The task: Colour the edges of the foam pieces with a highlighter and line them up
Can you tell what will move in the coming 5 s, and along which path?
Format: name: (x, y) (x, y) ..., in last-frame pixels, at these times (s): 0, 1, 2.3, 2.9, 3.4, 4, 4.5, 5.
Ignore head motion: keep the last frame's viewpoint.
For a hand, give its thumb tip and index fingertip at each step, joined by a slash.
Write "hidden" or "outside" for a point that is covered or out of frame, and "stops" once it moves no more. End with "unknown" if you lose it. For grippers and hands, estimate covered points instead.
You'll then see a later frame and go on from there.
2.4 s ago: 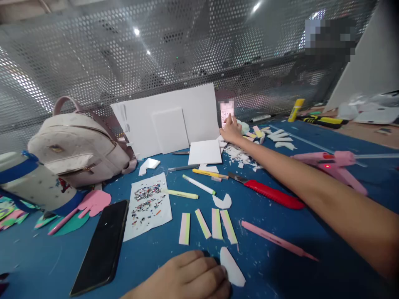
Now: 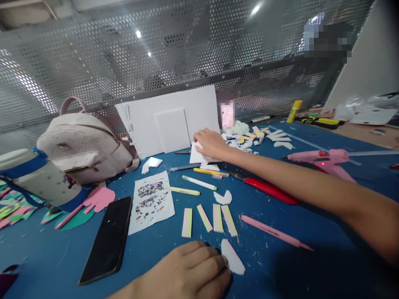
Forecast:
white marker with green end: (200, 183) (200, 183) (201, 182) (191, 175) (192, 175) (193, 176) (191, 174) (207, 184)
translucent green marker cap: (186, 177) (186, 177) (185, 179) (173, 169) (173, 169) (173, 168) (173, 169) (176, 182)
left hand: (227, 289)/(235, 275) (227, 279)/(232, 270) (227, 290)/(234, 273) stops
right hand: (194, 150)/(193, 144) (217, 126)/(219, 121) (189, 185)/(189, 178) (170, 182)/(172, 182) unknown

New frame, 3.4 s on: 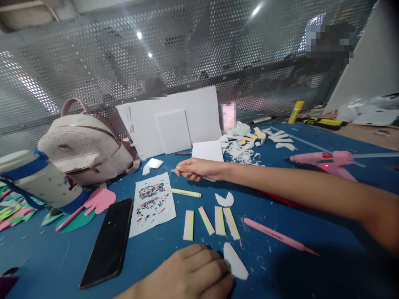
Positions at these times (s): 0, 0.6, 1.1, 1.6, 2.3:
white marker with green end: (193, 177) (194, 177) (192, 176) (208, 185) (243, 206)
translucent green marker cap: (174, 170) (174, 170) (174, 170) (177, 184) (184, 184)

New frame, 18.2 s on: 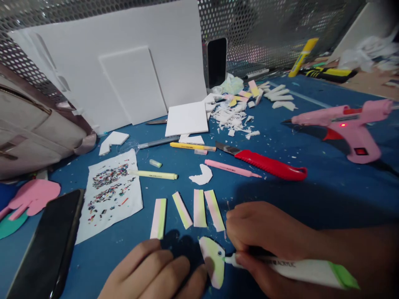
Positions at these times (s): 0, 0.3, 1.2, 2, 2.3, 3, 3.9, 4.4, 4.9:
white marker with green end: (296, 269) (296, 271) (298, 279) (288, 265) (293, 272) (287, 262) (285, 260) (284, 257) (286, 260)
right hand: (236, 260)/(260, 262) (233, 263)/(251, 256) (238, 273)/(258, 271) (230, 259)/(250, 259) (233, 264)/(257, 265) (233, 261)/(256, 262) (228, 259)/(247, 261) (229, 248)/(254, 259) (231, 252)/(256, 262)

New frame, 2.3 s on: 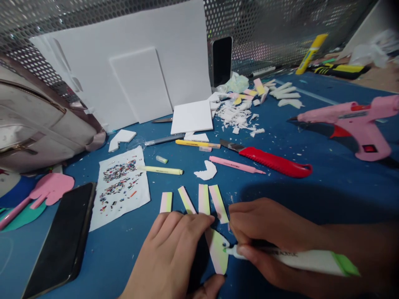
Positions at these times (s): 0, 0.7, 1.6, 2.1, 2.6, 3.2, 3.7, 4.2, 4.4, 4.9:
white marker with green end: (293, 257) (287, 248) (286, 247) (285, 243) (287, 246) (288, 249) (284, 245) (287, 244) (286, 241) (285, 239)
right hand: (236, 250)/(259, 251) (236, 247)/(258, 249) (231, 245)/(249, 248) (232, 235)/(256, 246) (234, 238)/(258, 249) (238, 243)/(262, 253) (239, 240)/(259, 251) (233, 235)/(260, 247) (231, 239)/(261, 244) (230, 237)/(259, 242)

